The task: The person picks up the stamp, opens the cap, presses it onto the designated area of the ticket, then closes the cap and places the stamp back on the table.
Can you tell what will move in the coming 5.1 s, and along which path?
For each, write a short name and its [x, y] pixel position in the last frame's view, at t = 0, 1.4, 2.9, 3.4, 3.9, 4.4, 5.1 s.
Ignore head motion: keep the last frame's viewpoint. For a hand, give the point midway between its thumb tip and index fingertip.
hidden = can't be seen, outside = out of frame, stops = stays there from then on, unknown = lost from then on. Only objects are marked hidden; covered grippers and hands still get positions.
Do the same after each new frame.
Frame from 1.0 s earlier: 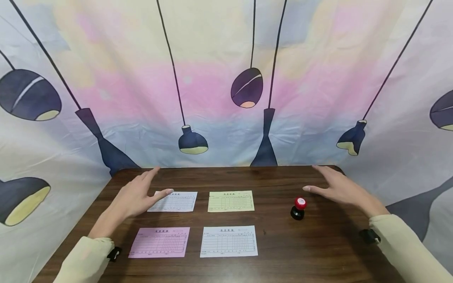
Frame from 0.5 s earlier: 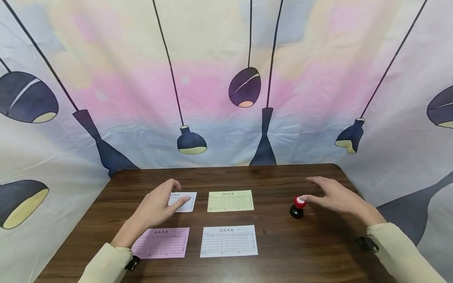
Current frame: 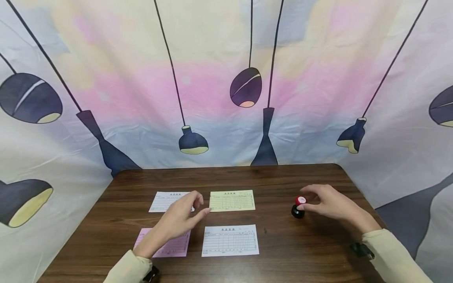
red and black stamp: [299, 206] [290, 205] [266, 211] [265, 210] [267, 213] stops
round black stamp cap: [297, 215] [281, 210] [252, 210] [251, 209] [252, 211] stops
left hand: [199, 209] [239, 213] [251, 213] [250, 211] [251, 214] stops
right hand: [294, 201] [286, 206] [268, 212] [266, 211] [266, 215] stops

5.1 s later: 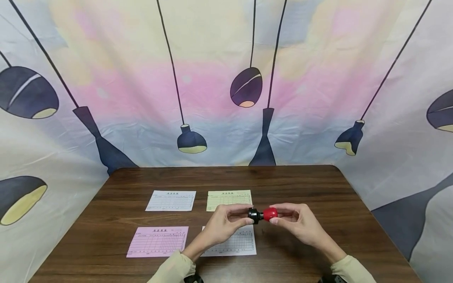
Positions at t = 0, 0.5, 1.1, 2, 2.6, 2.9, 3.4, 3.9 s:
red and black stamp: [264, 215] [270, 210] [280, 202] [300, 183] [302, 178] [301, 179] [300, 179] [298, 182]
round black stamp cap: [250, 214] [248, 208] [252, 207] [263, 211] [268, 213] [269, 213] [272, 215] [273, 216]
left hand: [248, 215] [246, 211] [252, 210] [263, 213] [269, 215] [269, 216] [272, 219] [273, 219]
right hand: [265, 216] [271, 211] [282, 203] [305, 184] [306, 181] [305, 181] [303, 181] [302, 183]

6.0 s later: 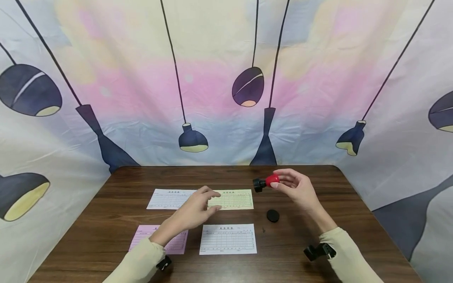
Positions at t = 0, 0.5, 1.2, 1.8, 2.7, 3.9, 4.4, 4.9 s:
red and black stamp: [266, 183] [252, 183] [236, 184] [220, 187] [198, 188] [188, 195] [185, 196] [185, 197]
left hand: [215, 203] [181, 199] [158, 207] [153, 212] [152, 214] stops
right hand: [268, 180] [250, 177] [231, 179] [213, 182] [190, 185] [178, 191] [175, 192] [175, 194]

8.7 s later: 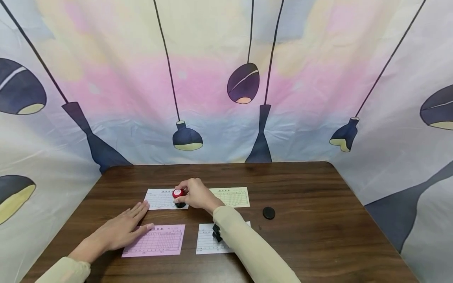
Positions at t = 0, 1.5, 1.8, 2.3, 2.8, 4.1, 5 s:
red and black stamp: [179, 198] [194, 187] [199, 188] [212, 186] [225, 189] [245, 192] [243, 192]
right hand: [168, 197] [183, 184] [189, 185] [203, 184] [216, 186] [235, 190] [234, 189]

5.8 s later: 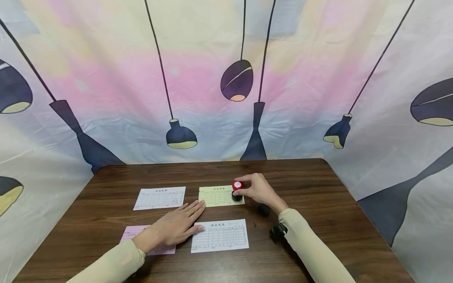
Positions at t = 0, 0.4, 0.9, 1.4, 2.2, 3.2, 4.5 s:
red and black stamp: [237, 191] [237, 193] [237, 193] [237, 192] [237, 192] [237, 191] [227, 188]
right hand: [228, 188] [228, 190] [228, 190] [228, 191] [230, 194] [229, 193] [218, 183]

